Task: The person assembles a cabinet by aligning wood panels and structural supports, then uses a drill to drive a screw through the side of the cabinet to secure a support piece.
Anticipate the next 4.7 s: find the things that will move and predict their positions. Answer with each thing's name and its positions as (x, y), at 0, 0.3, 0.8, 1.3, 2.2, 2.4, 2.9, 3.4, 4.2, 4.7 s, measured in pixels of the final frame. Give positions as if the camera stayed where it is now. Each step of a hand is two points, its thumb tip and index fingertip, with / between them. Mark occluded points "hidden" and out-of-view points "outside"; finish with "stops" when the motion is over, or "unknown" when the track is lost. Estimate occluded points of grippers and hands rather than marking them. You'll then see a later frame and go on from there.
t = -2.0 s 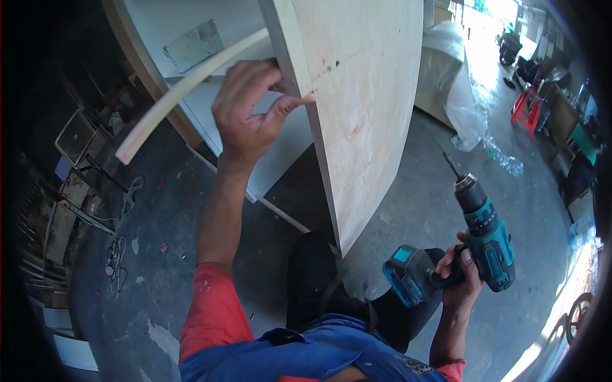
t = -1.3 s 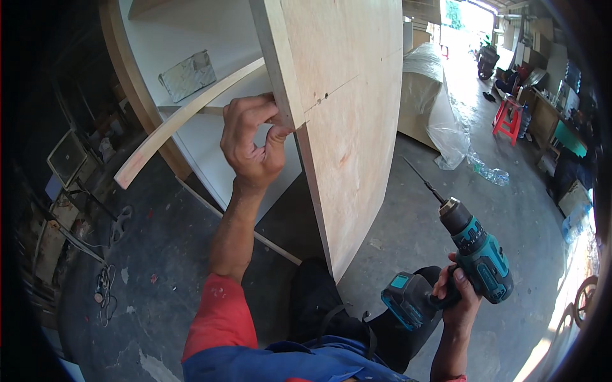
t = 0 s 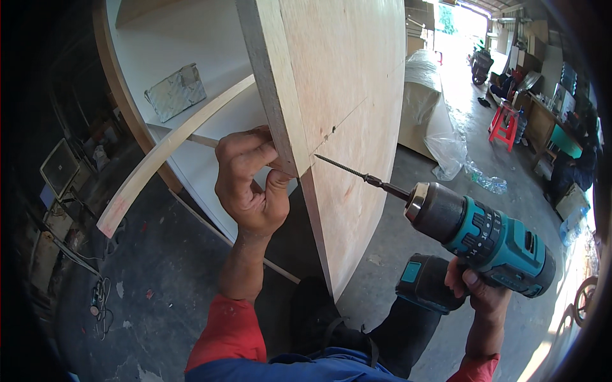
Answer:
teal cordless drill: (492, 248) (495, 248) (498, 246) (498, 242) (508, 238) (504, 238) (502, 236) (498, 233) (493, 225) (464, 224)
long black screw: (340, 166) (344, 167) (343, 169) (341, 167) (347, 164) (346, 164) (343, 161) (342, 159) (344, 154) (313, 159)
left hand: (292, 159)/(273, 143) (291, 160)/(274, 143) (293, 156)/(276, 139) (297, 154)/(278, 137) (302, 156)/(281, 137) (302, 157)/(284, 139) (302, 154)/(287, 140) (305, 155)/(290, 139) (308, 155)/(292, 138) (298, 156)/(279, 140)
right hand: (465, 270)/(458, 244) (467, 270)/(461, 242) (468, 271)/(462, 239) (469, 268)/(464, 236) (463, 266)/(478, 240) (461, 265)/(476, 235) (465, 260)/(488, 215) (462, 268)/(463, 231) (457, 253)/(456, 227) (444, 255)/(446, 223)

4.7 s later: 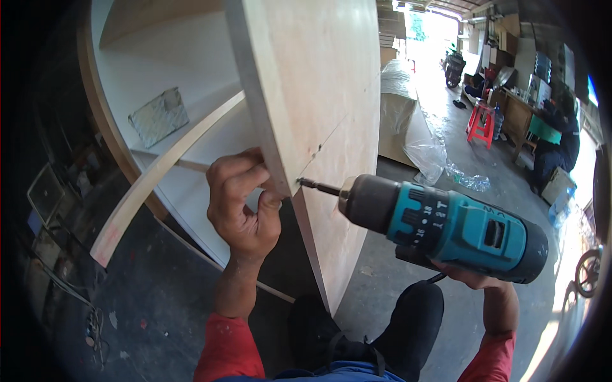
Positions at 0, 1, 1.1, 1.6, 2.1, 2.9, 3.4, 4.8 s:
teal cordless drill: (454, 229) (479, 232) (482, 232) (488, 236) (486, 234) (482, 229) (480, 214) (426, 277)
long black screw: (300, 180) (315, 183) (317, 182) (321, 183) (317, 184) (317, 179) (317, 175) (299, 177)
left hand: (287, 180)/(268, 164) (287, 178)/(264, 161) (287, 178)/(265, 161) (288, 177)/(268, 160) (291, 179)/(271, 164) (296, 178)/(277, 162) (294, 176)/(277, 160) (266, 174)/(252, 148)
right hand: (438, 261)/(436, 231) (454, 268)/(455, 244) (456, 269)/(457, 244) (467, 275)/(468, 240) (471, 266)/(478, 226) (471, 256)/(486, 213) (454, 252)/(456, 208) (414, 272)/(409, 271)

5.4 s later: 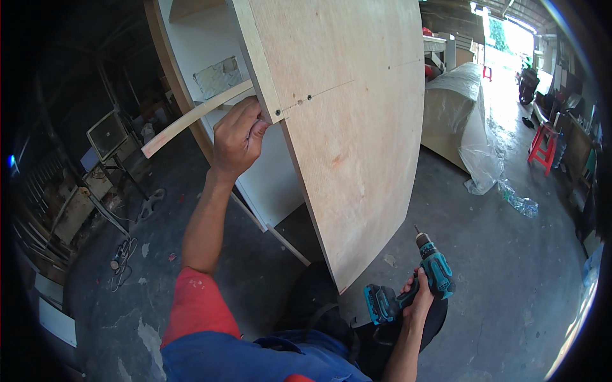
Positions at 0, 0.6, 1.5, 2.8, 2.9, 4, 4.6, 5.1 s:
teal cordless drill: (431, 275) (432, 275) hidden (429, 268) (429, 268) (431, 303) (456, 293) (441, 276)
left hand: (271, 114)/(263, 100) (270, 119)/(262, 97) (275, 108)/(270, 91) (283, 44)/(282, 37) (282, 51)/(282, 42) (311, 110)/(303, 93) (301, 118)/(290, 101) (303, 119)/(289, 102)

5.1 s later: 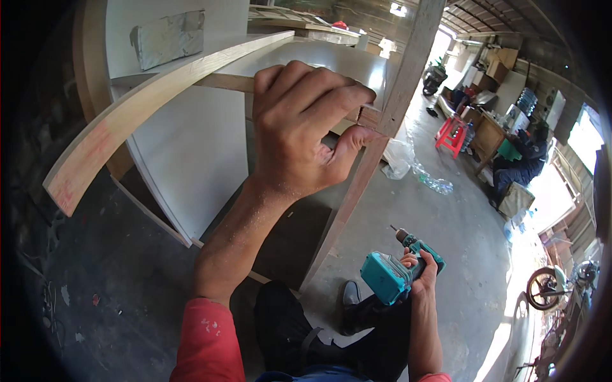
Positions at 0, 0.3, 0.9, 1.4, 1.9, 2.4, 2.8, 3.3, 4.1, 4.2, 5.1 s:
teal cordless drill: (415, 260) (414, 255) (413, 256) (411, 254) (409, 251) (401, 269) (420, 261) (413, 266) (419, 259) (419, 258) (410, 256)
long wooden strip: (180, 76) (180, 76) (176, 82) (122, 143) (146, 222) (229, 172) (267, 149) (291, 175) (298, 97) (298, 96) (326, 119)
left hand: (371, 123)/(367, 96) (385, 129)/(379, 97) (221, 86)/(184, 63) (83, 154)/(65, 133) (94, 273)/(96, 269) (148, 130)/(155, 126) (197, 115)/(206, 100) (210, 133)/(227, 124) (183, 77)/(219, 68) (185, 73)/(221, 68) (184, 71)/(172, 72)

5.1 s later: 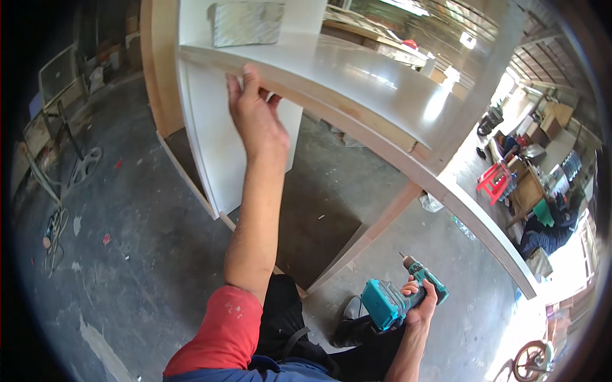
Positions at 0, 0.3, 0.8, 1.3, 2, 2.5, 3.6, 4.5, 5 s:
teal cordless drill: (416, 286) (417, 289) (421, 292) (428, 290) (446, 305) (454, 371) (369, 346) stops
long wooden strip: (368, 137) (363, 145) (359, 144) (366, 197) (348, 227) (357, 229) (324, 220) (312, 117) (323, 100)
left hand: (249, 63)/(237, 60) (248, 64)/(230, 67) (286, 108)/(272, 79) (319, 113)/(292, 95) (355, 178)/(366, 169) (363, 182)/(354, 162) (318, 193)/(321, 178) (235, 74)/(239, 66) (222, 56)/(226, 50)
right hand: (426, 277)/(414, 273) (424, 278)/(412, 274) (425, 279)/(414, 276) (428, 283)/(418, 277) (456, 299)/(446, 290) (462, 362)/(458, 357) (374, 302)/(381, 289) (457, 254)/(440, 236) (449, 206)/(437, 188)

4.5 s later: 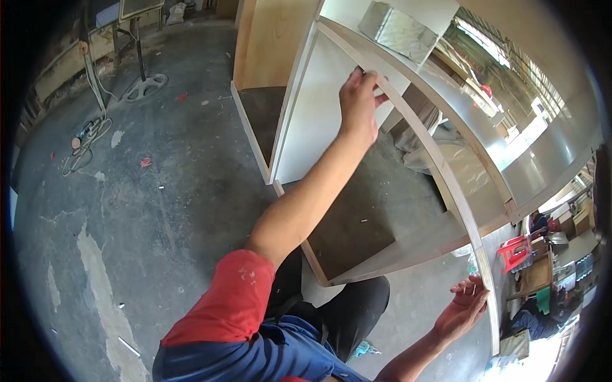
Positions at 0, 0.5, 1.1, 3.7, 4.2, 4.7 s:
long wooden strip: (426, 138) (440, 130) (451, 141) (460, 168) stops
left hand: (379, 71)/(380, 65) (362, 45)/(363, 41) (357, 39)/(359, 40) (420, 110)/(452, 99) (413, 95)/(440, 86) (419, 100)/(449, 90)
right hand: (487, 292)/(480, 273) (499, 251)/(494, 235) (469, 217)/(485, 212) outside unknown

